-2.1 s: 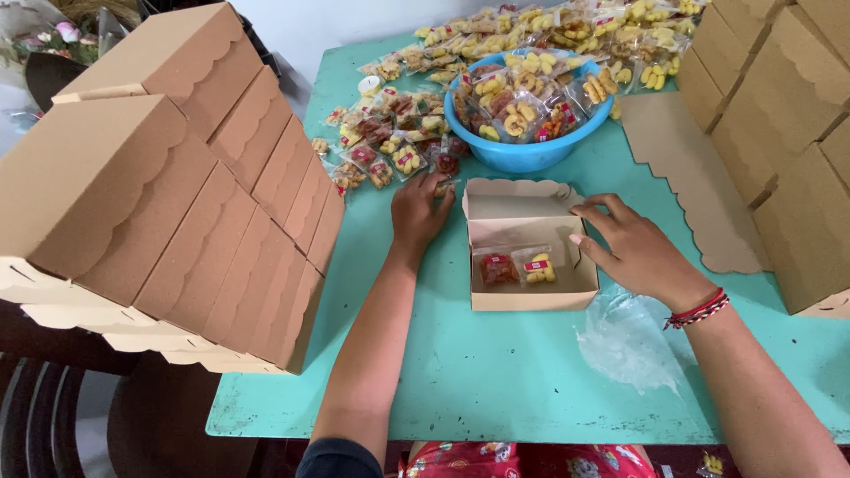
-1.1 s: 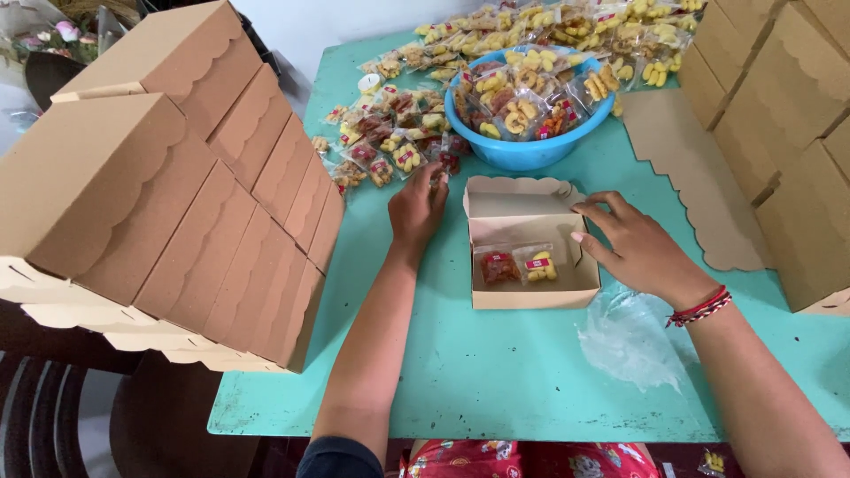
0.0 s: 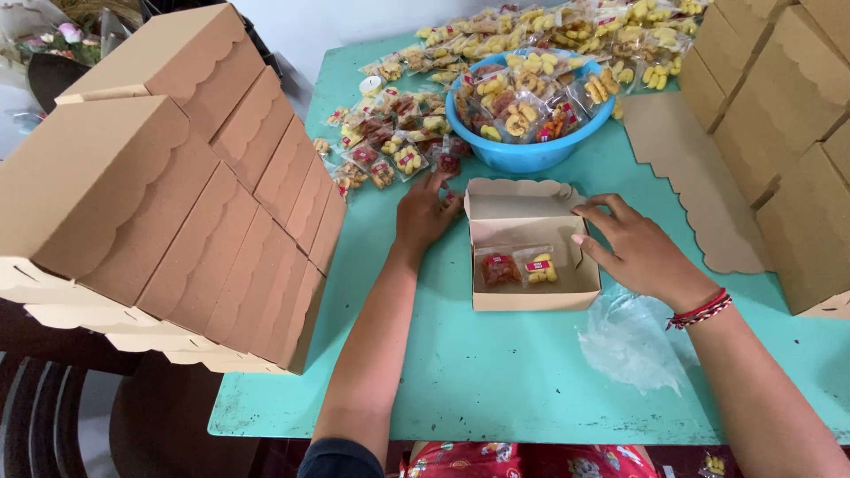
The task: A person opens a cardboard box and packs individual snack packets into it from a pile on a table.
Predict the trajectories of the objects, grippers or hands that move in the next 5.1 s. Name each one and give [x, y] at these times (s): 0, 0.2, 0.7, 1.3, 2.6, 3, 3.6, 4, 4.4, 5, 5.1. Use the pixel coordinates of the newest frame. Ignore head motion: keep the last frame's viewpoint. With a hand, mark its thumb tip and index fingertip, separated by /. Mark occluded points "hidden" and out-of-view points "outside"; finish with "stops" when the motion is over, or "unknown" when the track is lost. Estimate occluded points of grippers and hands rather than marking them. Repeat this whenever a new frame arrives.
clear packet of golden ring snacks: hidden [447, 196] [416, 207] [486, 222] [568, 213] [550, 225] [553, 221] [554, 223] [558, 222] [555, 225] [553, 227]
clear packet of yellow snacks: [537, 266] [537, 266] [537, 266] [537, 266] [537, 266] [537, 266] [537, 266] [536, 264] [534, 265] [518, 264] [517, 264]
left hand: [460, 199]/[451, 176] [459, 201]/[448, 192] [416, 207]/[407, 197] [493, 239]/[477, 214] [504, 281]/[504, 261] [499, 272]/[495, 261] [499, 269]/[495, 263] [515, 271]/[512, 260] [521, 275]/[510, 256] [500, 273]/[503, 250] [499, 273]/[501, 250]
right hand: [578, 237]/[576, 213] [580, 237]/[575, 213] [575, 233]/[570, 209] [561, 244]/[559, 213] [602, 206]/[594, 201] [580, 218]/[574, 215] [583, 216]/[577, 211] [582, 216]/[575, 212] [589, 212]/[582, 208] [582, 215]/[575, 211] [582, 214]/[574, 212]

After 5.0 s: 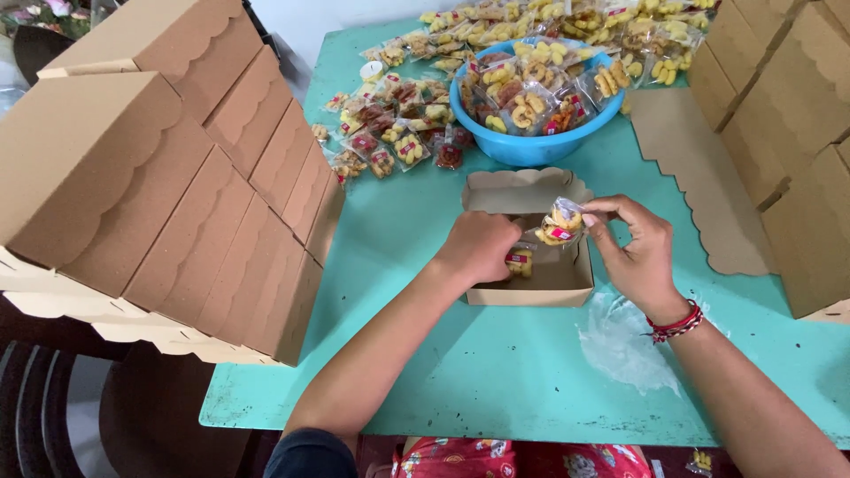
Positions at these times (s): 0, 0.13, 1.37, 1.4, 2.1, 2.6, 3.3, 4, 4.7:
clear packet of golden ring snacks: [560, 224] [558, 227] [556, 238] [556, 237] [555, 234] [549, 234] [556, 237] [557, 238] [553, 253]
left hand: [501, 271]/[504, 248] [500, 271]/[503, 247] [534, 264]/[564, 205] [533, 263]/[563, 207] [534, 262]/[547, 209] [531, 261]/[538, 206] [505, 276]/[518, 223] [503, 268]/[498, 252] [503, 267]/[493, 251]
right hand: [589, 215]/[582, 210] [589, 214]/[581, 211] [580, 219]/[572, 216] [579, 220]/[572, 216] [573, 228]/[570, 205] [552, 260]/[558, 206] [560, 262]/[557, 210] [563, 265]/[564, 221] [560, 273]/[548, 230]

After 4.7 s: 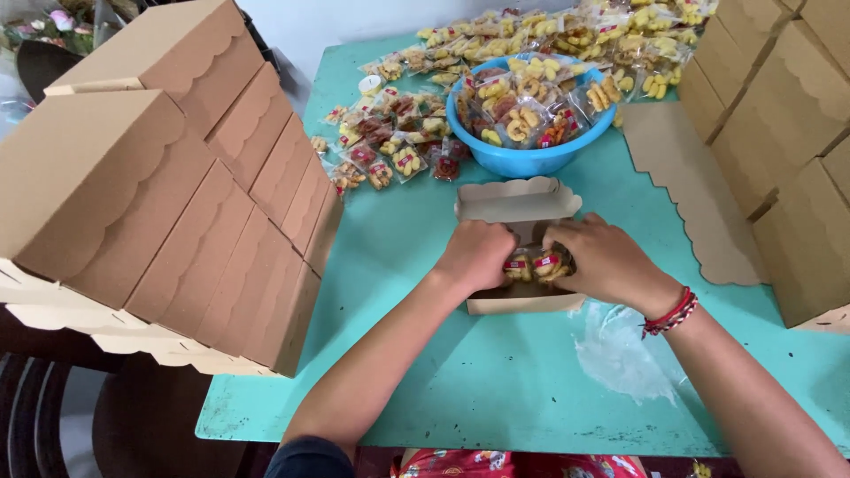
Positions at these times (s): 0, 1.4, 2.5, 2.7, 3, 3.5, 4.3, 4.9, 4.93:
open cardboard box with scalloped lid: [522, 255] [522, 255] [522, 255] [522, 255] [522, 255] [522, 255] [514, 263] [500, 279] [501, 279]
clear packet of golden ring snacks: [550, 263] [532, 268] [529, 265] [530, 266] [533, 269] [523, 272] [519, 328] stops
clear packet of yellow snacks: [518, 267] [516, 267] [514, 263] [514, 262] [492, 285] stops
left hand: [502, 277]/[491, 261] [501, 275]/[498, 257] [496, 269]/[498, 250] [501, 263]/[505, 240] [503, 210]/[484, 176] [468, 218]/[432, 197] [447, 215]/[450, 196] [454, 213]/[457, 194] [454, 213]/[457, 194]
right hand: [558, 283]/[545, 240] [554, 279]/[561, 280] [548, 272]/[555, 266] [547, 269]/[557, 265] [537, 250]/[552, 251] [515, 288]/[537, 295] [587, 197]/[578, 205] [565, 202]/[564, 203] [565, 203]/[565, 203]

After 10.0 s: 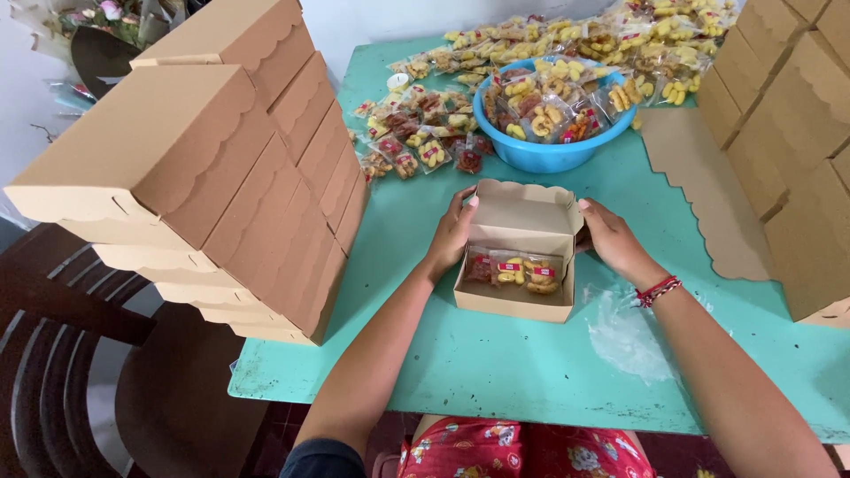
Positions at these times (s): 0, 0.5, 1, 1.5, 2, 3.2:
open cardboard box with scalloped lid: [519, 258] [519, 258] [518, 258] [518, 256] [521, 261] [534, 238]
left hand: [478, 199]/[480, 184] [478, 199]/[480, 184] [476, 199]/[479, 185] [479, 205]/[471, 189] [478, 230]/[474, 232] [482, 222]/[489, 194]
right hand: [566, 195]/[567, 196] [565, 196]/[567, 196] [566, 196]/[568, 197] [586, 200]/[565, 210] [574, 208]/[569, 217] [589, 208]/[592, 191]

